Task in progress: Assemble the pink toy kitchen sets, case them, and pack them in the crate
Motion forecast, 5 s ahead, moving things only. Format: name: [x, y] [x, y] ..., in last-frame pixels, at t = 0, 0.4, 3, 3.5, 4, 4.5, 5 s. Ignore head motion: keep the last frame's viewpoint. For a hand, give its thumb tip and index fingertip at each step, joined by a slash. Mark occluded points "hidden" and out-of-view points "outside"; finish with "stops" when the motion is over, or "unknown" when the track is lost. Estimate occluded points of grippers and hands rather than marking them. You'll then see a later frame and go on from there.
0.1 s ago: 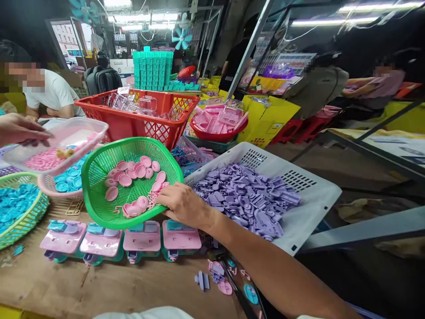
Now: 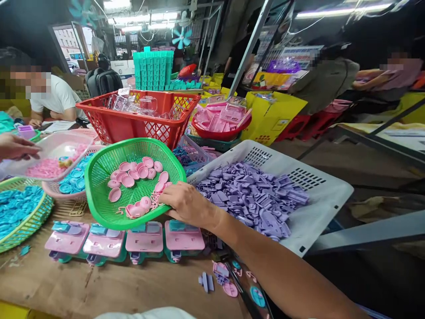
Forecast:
green plastic basket: [135, 182] [136, 183] [246, 184] [279, 187] [277, 192] stops
clear tub of small pink parts: [63, 154] [71, 175] [94, 187] stops
right hand: [166, 207]/[163, 206] [166, 209]/[164, 209] [252, 222]/[248, 225] [260, 217]/[259, 214] [243, 261]/[235, 253] [226, 294]/[218, 288] [227, 291]/[224, 267]

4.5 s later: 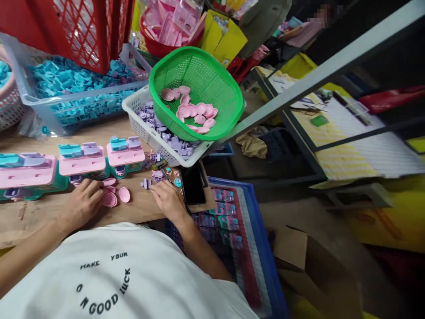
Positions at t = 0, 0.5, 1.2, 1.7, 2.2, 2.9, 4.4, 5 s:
pink oval toy dish: hidden hidden [117, 192] [116, 192] [112, 189] [114, 189] [117, 180] [116, 164]
left hand: [105, 196]/[109, 194] [104, 196]/[107, 193] [124, 186]/[119, 194] [122, 187]/[122, 195] [123, 184]/[121, 186] [119, 183]/[121, 189] [106, 177]/[117, 184] [113, 172]/[124, 164]
right hand: [156, 188]/[151, 187] [157, 187]/[156, 174] [173, 174]/[173, 177] [138, 188]/[135, 189] [131, 190]/[131, 191] [130, 186]/[120, 182] [113, 189]/[112, 180] [127, 166]/[116, 163]

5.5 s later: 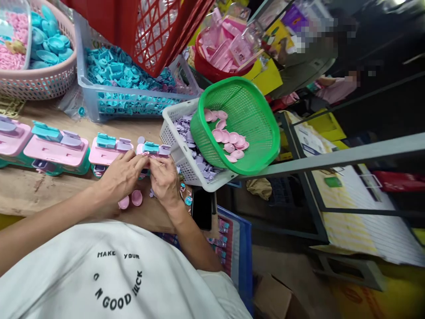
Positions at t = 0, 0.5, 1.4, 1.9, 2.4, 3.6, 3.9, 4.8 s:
pink oval toy dish: hidden hidden [154, 182] [153, 182] [146, 186] [143, 181] [142, 181] [97, 158]
left hand: [140, 169]/[147, 164] [123, 202]/[129, 195] [163, 181]/[153, 183] [163, 182]/[158, 181] [161, 187]/[153, 192] [146, 178]/[141, 179] [143, 180]/[142, 181] [84, 160]/[91, 151]
right hand: [151, 167]/[142, 159] [222, 146]/[214, 146] [210, 154]/[203, 153] [170, 167]/[157, 162] [155, 177]/[152, 174] [151, 179]/[153, 180] [149, 179]/[153, 182] [105, 162]/[102, 160]

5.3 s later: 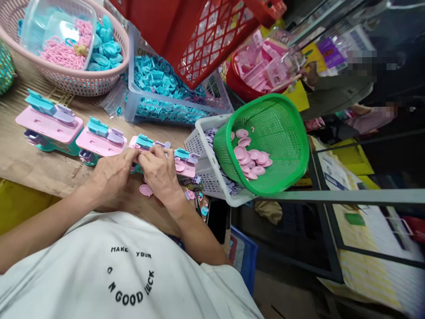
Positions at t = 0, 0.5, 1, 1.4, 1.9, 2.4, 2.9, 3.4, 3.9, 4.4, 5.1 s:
pink oval toy dish: hidden hidden [162, 183] [164, 183] [154, 186] [155, 192] [156, 190] [156, 190] [155, 187] [135, 181] [90, 151]
left hand: [127, 165]/[136, 156] [153, 187]/[150, 186] [170, 182]/[156, 185] [174, 185]/[159, 184] [165, 186]/[153, 181] [168, 188]/[162, 188] [165, 190]/[155, 183] [158, 186]/[155, 184] [152, 184]/[153, 185] [133, 177]/[131, 178] [83, 153]/[94, 149]
right hand: [138, 160]/[136, 162] [245, 170]/[244, 171] [242, 158]/[240, 157] [241, 160]/[242, 169] [221, 180]/[218, 183] [163, 189]/[160, 187] [166, 188]/[166, 188] [163, 186]/[162, 187] [161, 186]/[159, 187] [139, 182]/[138, 183] [93, 154]/[96, 156]

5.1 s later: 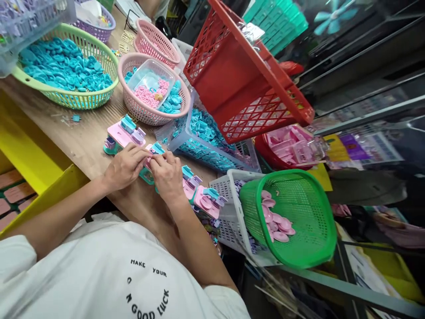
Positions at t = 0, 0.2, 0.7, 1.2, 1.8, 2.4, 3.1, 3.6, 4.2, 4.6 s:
pink oval toy dish: [149, 160] [149, 160] [149, 159] [151, 156] [152, 152] stops
pink oval toy dish: hidden hidden hidden hidden hidden hidden hidden [230, 230] [181, 229] [157, 222]
left hand: [147, 160]/[152, 160] [146, 164]/[149, 165] [144, 158]/[151, 159] [142, 161]/[150, 159] [176, 205]/[181, 207] [278, 223]/[279, 220] [337, 229]/[317, 221] [253, 243]/[224, 231] [200, 233]/[187, 226] [175, 226]/[166, 218]
right hand: [147, 163]/[146, 165] [147, 163]/[145, 166] [150, 164]/[147, 163] [147, 162]/[144, 163] [265, 220]/[263, 212] [273, 224]/[272, 218] [316, 226]/[314, 212] [268, 226]/[262, 223] [266, 226]/[261, 225] unknown

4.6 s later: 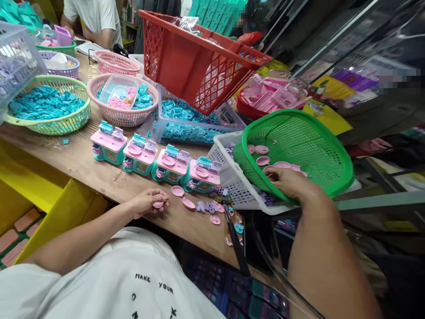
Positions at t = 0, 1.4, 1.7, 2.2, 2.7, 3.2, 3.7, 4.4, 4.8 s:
pink oval toy dish: [158, 205] [147, 193] [148, 186] [147, 188] [122, 166] [98, 145] hidden hidden hidden
left hand: [173, 202]/[167, 200] [156, 195]/[154, 193] [156, 185]/[156, 177] [149, 187]/[155, 178] [141, 189]/[146, 180] [85, 140]/[98, 138] [97, 137]/[105, 136] unknown

